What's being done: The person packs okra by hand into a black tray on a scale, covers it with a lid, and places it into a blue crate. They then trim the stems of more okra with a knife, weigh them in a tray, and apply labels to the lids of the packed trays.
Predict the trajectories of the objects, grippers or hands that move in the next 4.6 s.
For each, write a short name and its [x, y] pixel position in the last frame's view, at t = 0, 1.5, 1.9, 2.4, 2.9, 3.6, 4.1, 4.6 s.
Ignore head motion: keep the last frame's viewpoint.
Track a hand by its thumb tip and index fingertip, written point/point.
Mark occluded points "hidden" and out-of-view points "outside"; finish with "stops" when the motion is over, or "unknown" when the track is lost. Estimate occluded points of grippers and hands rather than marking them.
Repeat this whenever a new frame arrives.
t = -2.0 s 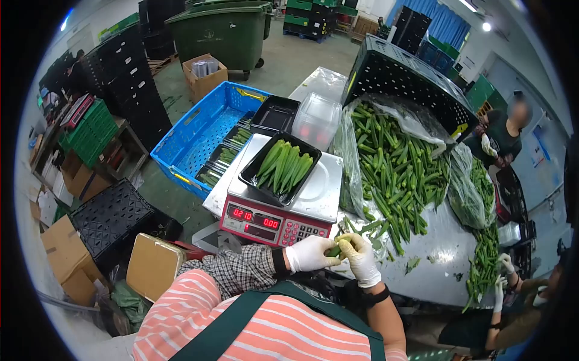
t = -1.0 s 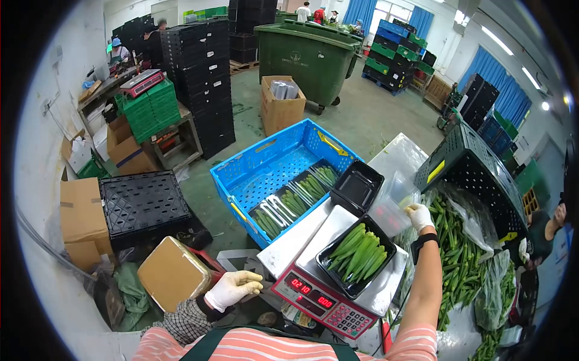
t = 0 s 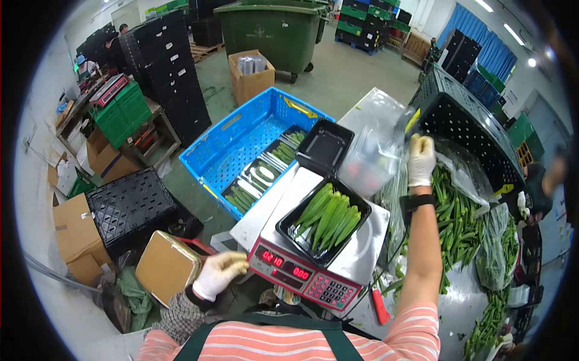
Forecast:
black plastic tray: [324, 221] [324, 221] [324, 221] [324, 221] [323, 223] [334, 232] [327, 224] [266, 130]
clear plastic lid: [391, 138] [321, 221] [323, 223] [324, 224] [324, 222] [332, 229] [325, 222] [263, 127]
left hand: [243, 266]/[245, 258] [281, 223]/[283, 214] [285, 224]/[285, 225] [276, 216]/[276, 220] [330, 177]/[326, 184] [297, 229]/[293, 231] [273, 231]/[276, 232] [228, 135]/[234, 134]
right hand: [414, 135]/[417, 143] [349, 188]/[344, 191] [339, 185]/[323, 174] [356, 170]/[354, 158] [370, 202]/[365, 205] [342, 281]/[340, 279] [325, 271]/[324, 265] [253, 171]/[259, 165]

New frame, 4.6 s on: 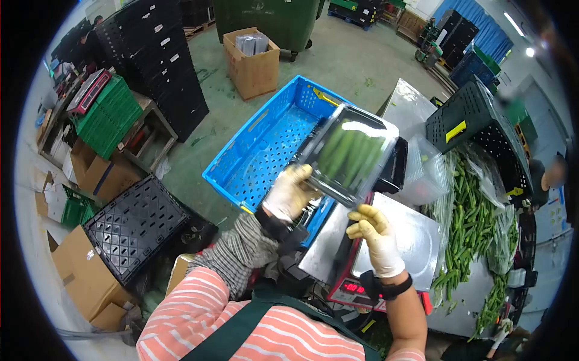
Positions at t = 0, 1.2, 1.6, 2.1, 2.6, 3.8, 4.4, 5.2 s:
black plastic tray: [348, 156] [295, 122] stops
clear plastic lid: [349, 154] [296, 122] stops
black plastic tray: [394, 165] [394, 165] [389, 155] [395, 245] stops
left hand: [308, 168]/[311, 163] [273, 127]/[273, 132] [280, 87]/[280, 85] [329, 236]/[335, 218] [437, 321]/[436, 320] [447, 290]/[445, 287] stops
right hand: [363, 223]/[361, 210] [421, 193]/[421, 184] [392, 184]/[392, 183] [419, 272]/[416, 265] [455, 269]/[456, 268] [448, 258]/[451, 255] [457, 264]/[458, 261] [467, 256]/[467, 252]

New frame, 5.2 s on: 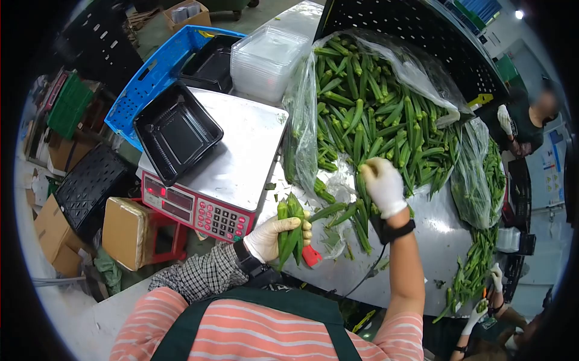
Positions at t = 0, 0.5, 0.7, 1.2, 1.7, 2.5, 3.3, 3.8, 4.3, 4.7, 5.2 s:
bunch of okra pods: [290, 231] [299, 224] [291, 225] [286, 226] [166, 130] [181, 134] stops
bunch of okra pods: hidden hidden hidden hidden hidden hidden [307, 247] [319, 247] [323, 254] [318, 244] [324, 247]
left hand: [295, 221]/[309, 216] [300, 215]/[315, 198] [292, 220]/[304, 202] [288, 224]/[299, 209] [155, 110]/[169, 109] [241, 223]/[249, 196] [326, 233]/[333, 238] [339, 236]/[343, 231] [344, 240]/[352, 241] [339, 231]/[345, 229] [345, 246]/[351, 238]
right hand: [364, 167]/[368, 164] [326, 236]/[329, 232] [344, 171]/[352, 168] [313, 221]/[322, 217] [302, 228]/[302, 216] [368, 142]/[373, 144] [401, 214]/[404, 209] [390, 210]/[393, 205] [405, 202]/[407, 199] [397, 228]/[397, 229] [411, 215]/[414, 209]

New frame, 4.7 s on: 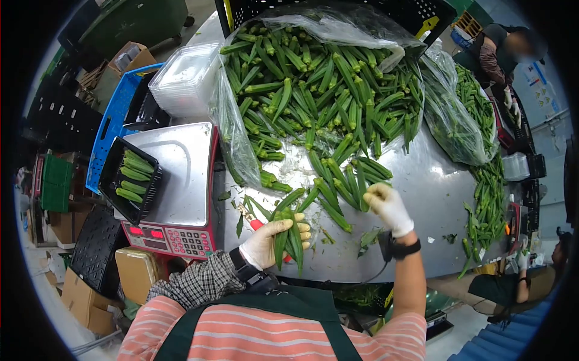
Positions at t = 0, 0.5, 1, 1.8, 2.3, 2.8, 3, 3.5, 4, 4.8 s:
bunch of okra pods: [288, 237] [293, 239] [307, 248] [278, 224] [143, 189] [133, 178] stops
small bunch of okra pods: hidden hidden hidden hidden hidden hidden hidden hidden [258, 254] [279, 245]
left hand: [288, 222]/[302, 217] [298, 237]/[310, 224] [311, 246]/[321, 230] [257, 226]/[265, 206] [83, 225]/[100, 190] [71, 231]/[77, 215] [100, 247]/[108, 241] [192, 270]/[203, 267] [254, 242]/[268, 242] [270, 240]/[284, 235]
right hand: [365, 198]/[366, 198] [387, 176]/[389, 168] [324, 241]/[317, 227] [265, 236]/[268, 203] [119, 227]/[103, 180] [142, 170]/[149, 148] [293, 181]/[302, 168] [333, 200]/[342, 197] [329, 211]/[333, 204] [286, 262]/[286, 255]

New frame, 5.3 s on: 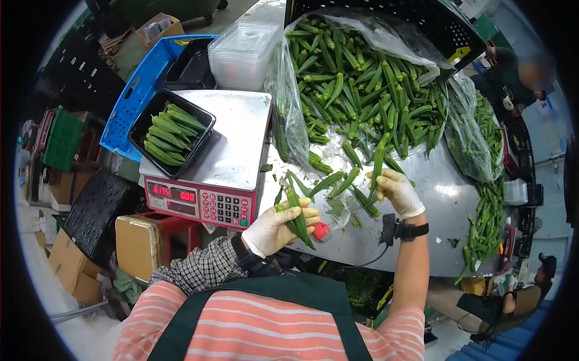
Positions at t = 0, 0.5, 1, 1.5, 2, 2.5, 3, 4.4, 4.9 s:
clear plastic lid: hidden hidden hidden hidden hidden hidden hidden [235, 45] outside
small bunch of okra pods: [296, 219] [255, 203] [243, 188] [184, 159] [174, 124] stops
left hand: [296, 209]/[308, 202] [240, 200]/[255, 188] [185, 199]/[196, 184] [129, 183]/[142, 151] [91, 173]/[100, 161] [97, 160]/[104, 151] [93, 161]/[103, 152] [107, 202]/[113, 197] [96, 174]/[102, 164]
right hand: [379, 178]/[370, 177] [294, 206]/[291, 198] [268, 234]/[273, 226] [154, 185]/[147, 145] [203, 105]/[207, 90] [305, 197]/[308, 188] [237, 123]/[242, 111] [249, 49]/[254, 49] outside/[214, 9]

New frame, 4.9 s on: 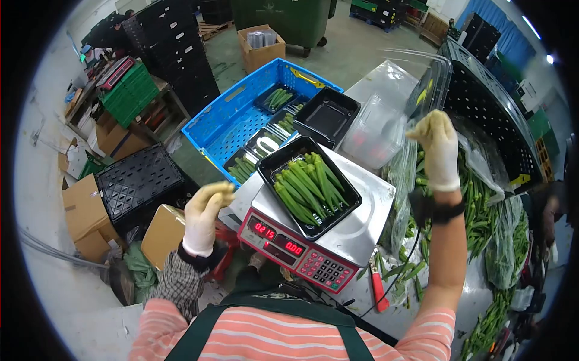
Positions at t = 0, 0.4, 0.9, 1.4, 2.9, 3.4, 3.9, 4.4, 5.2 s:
black plastic tray: [308, 187] [308, 187] [308, 187] [308, 187] [244, 108] [243, 112] [252, 119] stops
clear plastic lid: [418, 90] [324, 143] [311, 179] [314, 177] [249, 109] [243, 111] [252, 118] stops
bunch of okra pods: [308, 190] [308, 190] [308, 190] [308, 190] [241, 111] [243, 112] [251, 120] stops
bunch of okra pods: [309, 189] [309, 189] [309, 189] [309, 189] [241, 109] [243, 111] [251, 119] stops
small bunch of okra pods: [316, 183] [316, 183] [316, 183] [316, 183] [243, 105] [244, 110] [252, 119] stops
left hand: [219, 195]/[224, 183] [246, 146]/[260, 122] [266, 158]/[276, 145] [269, 149]/[284, 128] [211, 103]/[228, 104] [236, 107]/[228, 114] [239, 124]/[235, 134] [202, 79]/[206, 76] [154, 211]/[161, 203]
right hand: [435, 112]/[425, 123] [390, 193]/[366, 194] [328, 221]/[354, 217] [339, 213]/[362, 190] [280, 105]/[284, 106] [384, 243]/[383, 242] [327, 144]/[333, 132] [318, 129]/[318, 129] [327, 126]/[328, 124]

